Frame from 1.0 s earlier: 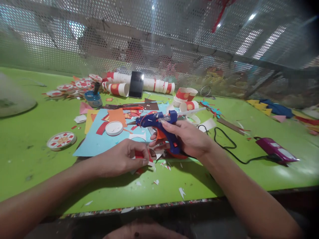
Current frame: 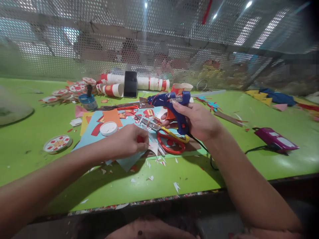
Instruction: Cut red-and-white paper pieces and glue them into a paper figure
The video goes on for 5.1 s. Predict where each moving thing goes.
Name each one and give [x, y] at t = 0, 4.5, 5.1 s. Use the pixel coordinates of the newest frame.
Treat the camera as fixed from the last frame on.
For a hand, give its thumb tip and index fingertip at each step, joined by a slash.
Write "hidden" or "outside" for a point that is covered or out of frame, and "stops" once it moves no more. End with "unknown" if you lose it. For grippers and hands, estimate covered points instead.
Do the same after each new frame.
blue hot glue gun: [173, 104] [189, 111] [183, 112]
round red-and-white paper figure: [142, 140] [92, 154] [92, 149]
left hand: [146, 148]/[144, 151] [102, 146]/[101, 155] [102, 141]/[106, 147]
right hand: [172, 104]/[169, 108] [192, 109]/[193, 105] [114, 139]/[113, 141]

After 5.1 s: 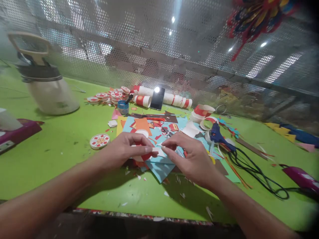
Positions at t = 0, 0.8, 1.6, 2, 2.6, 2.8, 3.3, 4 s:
round red-and-white paper figure: [144, 154] [142, 151] [142, 154] [144, 158] [143, 157] [144, 157] [137, 144] [144, 150]
left hand: [155, 149]/[153, 154] [151, 145]/[151, 151] [151, 153]/[152, 157] [156, 149]/[151, 161] [154, 149]/[151, 157] [156, 152]/[153, 159] [148, 146]/[143, 142] [152, 156]/[148, 157]
right hand: [164, 149]/[161, 150] [167, 142]/[169, 147] [164, 146]/[162, 150] [163, 158]/[156, 154] [156, 155]/[155, 156] [157, 154]/[158, 158] [160, 151]/[163, 154] [162, 150]/[162, 155]

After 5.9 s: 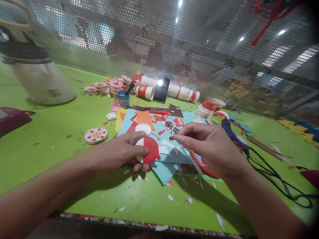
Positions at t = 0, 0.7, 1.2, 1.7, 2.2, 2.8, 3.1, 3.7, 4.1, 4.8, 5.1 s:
round red-and-white paper figure: [148, 150] [151, 151] [151, 156] [151, 158] [152, 159] [152, 160] [152, 160] [152, 159] [152, 159] [153, 150] [157, 158]
small red paper strip: [171, 138] [163, 146] [161, 151] [161, 153] [161, 154] [160, 154] [160, 154] hidden hidden hidden hidden
left hand: [152, 153]/[155, 144] [157, 154]/[157, 152] [155, 158]/[155, 158] [154, 160]/[155, 160] [156, 160]/[156, 161] [156, 162]/[157, 162] [156, 162]/[156, 162] [156, 162]/[158, 160] [156, 161]/[155, 161] [159, 150]/[155, 148] [163, 154]/[160, 160]
right hand: [173, 137]/[179, 143] [165, 144]/[171, 149] [162, 149]/[168, 153] [162, 150]/[168, 155] [161, 154]/[168, 155] [162, 151]/[168, 155] [162, 151]/[167, 155] [169, 140]/[173, 152] [164, 146]/[168, 155] [171, 149]/[165, 145] [168, 143]/[165, 147]

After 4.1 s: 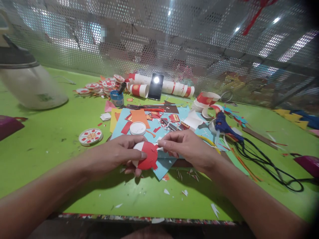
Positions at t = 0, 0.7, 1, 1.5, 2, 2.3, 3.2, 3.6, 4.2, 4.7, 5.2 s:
round red-and-white paper figure: [146, 155] [146, 147] [150, 154] [152, 158] [152, 158] [152, 157] [150, 154] [150, 152] [148, 146] [146, 141] [144, 139]
left hand: [149, 157]/[149, 158] [151, 147]/[148, 145] [155, 150]/[153, 156] [159, 153]/[158, 157] [158, 153]/[155, 159] [157, 152]/[155, 159] [154, 150]/[153, 154] [154, 148]/[152, 153] [153, 145]/[150, 146] [149, 139]/[146, 140] [149, 138]/[147, 140]
right hand: [158, 143]/[162, 151] [164, 145]/[158, 141] [159, 139]/[157, 143] [156, 141]/[162, 147] [157, 139]/[163, 147] [159, 141]/[163, 147] [167, 127]/[171, 138] [164, 137]/[167, 146] [165, 136]/[165, 148] [165, 138]/[165, 147] [169, 135]/[163, 132]

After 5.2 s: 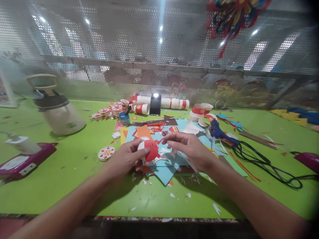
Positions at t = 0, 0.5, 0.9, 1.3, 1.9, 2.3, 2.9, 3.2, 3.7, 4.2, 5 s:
round red-and-white paper figure: [149, 150] [134, 132] [124, 130] [125, 132] [123, 131] [120, 130] [142, 153] [150, 158] [150, 167] [147, 161] [148, 162]
left hand: [153, 149]/[152, 151] [138, 133]/[132, 134] [127, 130]/[126, 126] [127, 131]/[127, 127] [123, 129]/[123, 126] [121, 129]/[120, 126] [143, 149]/[148, 145] [151, 157]/[157, 156] [152, 165]/[156, 168] [152, 157]/[153, 162] [153, 157]/[151, 164]
right hand: [168, 145]/[164, 143] [164, 146]/[164, 154] [165, 133]/[165, 134] [143, 145]/[142, 141] [141, 147]/[140, 142] [138, 149]/[137, 144] [150, 138]/[151, 141] [154, 150]/[151, 149] [155, 154]/[158, 159] [162, 151]/[164, 155] [163, 153]/[163, 157]

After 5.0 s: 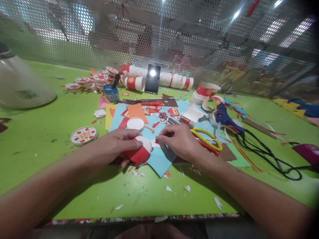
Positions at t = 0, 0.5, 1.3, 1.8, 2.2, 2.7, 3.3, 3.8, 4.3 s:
round red-and-white paper figure: [140, 151] [140, 151] [142, 145] [146, 142] stops
small red paper strip: [157, 141] [157, 139] [165, 129] [157, 131] stops
left hand: [147, 145]/[144, 153] [147, 145]/[144, 153] [144, 141]/[146, 140] [147, 136]/[148, 128] [145, 136]/[144, 124] [147, 136]/[152, 130] [147, 136]/[151, 133] [148, 137]/[151, 134] [146, 137]/[148, 133]
right hand: [159, 139]/[159, 144] [158, 136]/[159, 143] [167, 125]/[170, 131] [159, 127]/[162, 133] [159, 127]/[162, 135] [159, 126]/[164, 136] [159, 126]/[164, 138] [159, 126]/[164, 138] [166, 120]/[168, 133]

